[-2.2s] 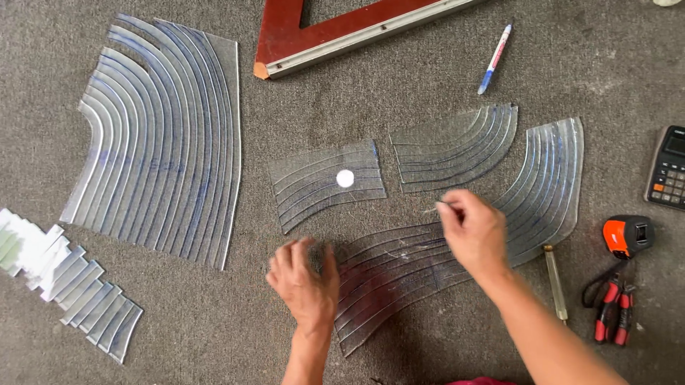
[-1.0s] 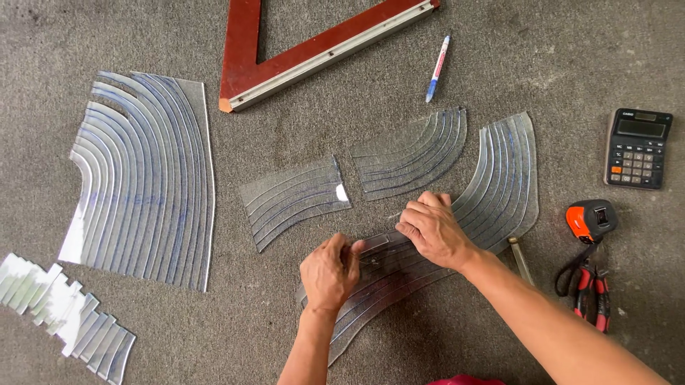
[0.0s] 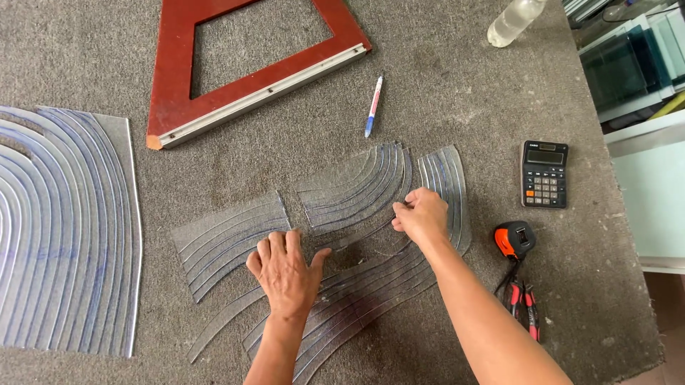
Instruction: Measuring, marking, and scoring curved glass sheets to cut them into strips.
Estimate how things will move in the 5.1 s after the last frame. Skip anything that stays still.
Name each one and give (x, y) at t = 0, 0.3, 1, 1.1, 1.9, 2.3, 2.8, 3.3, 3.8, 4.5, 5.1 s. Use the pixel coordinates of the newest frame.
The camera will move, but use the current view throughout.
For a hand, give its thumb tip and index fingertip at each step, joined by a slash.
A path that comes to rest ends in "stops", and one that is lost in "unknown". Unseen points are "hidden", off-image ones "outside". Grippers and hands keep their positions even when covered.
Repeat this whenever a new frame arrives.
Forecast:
short curved glass strip: (236, 306) (236, 306) (241, 293) (237, 281) (225, 275) (227, 273) (235, 274) stops
long curved glass strip: (392, 217) (388, 211) (380, 208) (380, 208) (380, 208) (380, 208) (380, 208) (380, 208) (380, 208) hidden hidden
short curved glass strip: hidden hidden hidden hidden (270, 311) (270, 311) (270, 310) (264, 316) (240, 309) (233, 324) (233, 324)
long curved glass strip: hidden hidden hidden hidden (400, 231) (400, 231) (400, 233) (393, 242) (388, 228) (386, 219) (385, 230)
left hand: (329, 251)/(299, 236) (327, 247)/(300, 236) (232, 304)/(219, 300) (234, 291)/(220, 288) (233, 280)/(223, 283) (234, 279)/(226, 282) (325, 295)/(303, 287) (311, 294)/(297, 294) (310, 274)/(291, 271) (321, 258)/(298, 240) (300, 314)/(275, 305)
right hand: (398, 207)/(406, 200) (397, 201)/(405, 198) (376, 287)/(377, 276) (381, 296)/(381, 284) (357, 268)/(353, 257) (357, 267)/(357, 261) (357, 270)/(362, 261) (343, 271)/(348, 268) (393, 212)/(398, 216) (400, 199)/(410, 194) (363, 279)/(361, 263)

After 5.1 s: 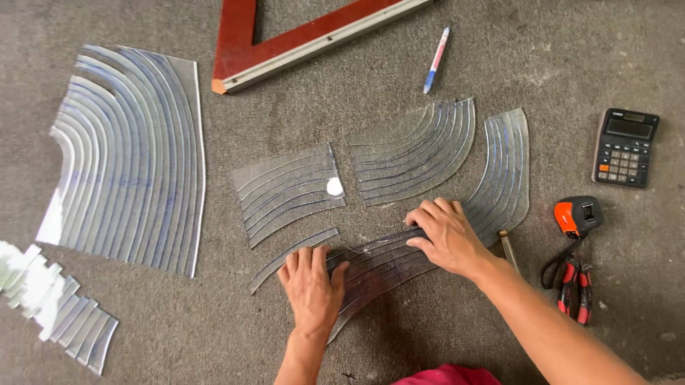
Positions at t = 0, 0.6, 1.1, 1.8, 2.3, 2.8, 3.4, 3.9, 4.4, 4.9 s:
short curved glass strip: (290, 252) (290, 252) (290, 252) (290, 252) (290, 252) (301, 241) (294, 230) (296, 230) (296, 230) hidden
short curved glass strip: (321, 267) (320, 273) (331, 263) (308, 280) (308, 280) (308, 280) (308, 280) (306, 278) (293, 247) (291, 241)
long curved glass strip: (469, 200) (463, 202) (477, 205) (454, 203) (452, 191) stops
left hand: (348, 262)/(326, 250) (350, 257)/(337, 263) (338, 270)/(322, 258) (371, 234)/(349, 209) (352, 237)/(322, 217) (286, 252)/(278, 243) (285, 239)/(275, 238) (270, 309)/(267, 310) (258, 283)/(253, 278) (252, 276)/(246, 266)
right hand: (411, 240)/(411, 224) (400, 243)/(403, 236) (407, 231)/(413, 214) (462, 195)/(471, 191) (460, 188)/(473, 183) (419, 262)/(419, 249) (416, 279)/(416, 267) (369, 259)/(370, 252) (352, 244)/(356, 223) (346, 243)/(350, 221)

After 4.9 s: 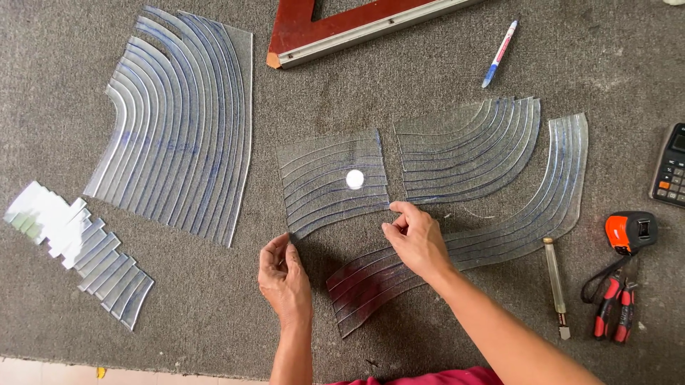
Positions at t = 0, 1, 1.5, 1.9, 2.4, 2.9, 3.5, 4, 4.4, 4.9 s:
short curved glass strip: (364, 258) (367, 254) (359, 253) (343, 247) (335, 246) stops
long curved glass strip: (526, 210) (524, 211) (520, 208) (529, 216) (510, 202) (505, 190) (516, 184) stops
long curved glass strip: hidden hidden hidden hidden hidden hidden (531, 210) (532, 216) (524, 213) (516, 208)
left hand: (292, 248)/(287, 237) (397, 259)/(381, 256) (385, 241)/(372, 249) (382, 240)/(365, 226) (418, 222)/(413, 214) (419, 209)/(398, 193) (397, 252)/(386, 248) (411, 241)/(395, 255) (382, 246)/(374, 250) (437, 235)/(431, 222)
right hand: (387, 226)/(392, 204) (445, 242)/(454, 236) (434, 237)/(445, 234) (527, 206)/(525, 209) (516, 191)/(537, 182) (518, 178)/(533, 174) (451, 241)/(456, 230) (447, 239)/(454, 238) (444, 236)/(452, 231) (524, 199)/(528, 205)

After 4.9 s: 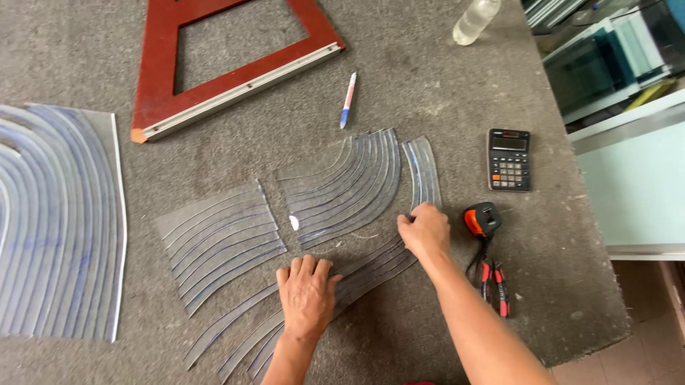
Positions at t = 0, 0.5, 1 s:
long curved glass strip: (401, 230) (400, 226) (393, 216)
left hand: (337, 275)/(328, 265) (332, 262)/(326, 258) (313, 258)/(286, 242)
right hand: (404, 220)/(410, 225) (405, 221)/(412, 221) (404, 211)/(412, 202)

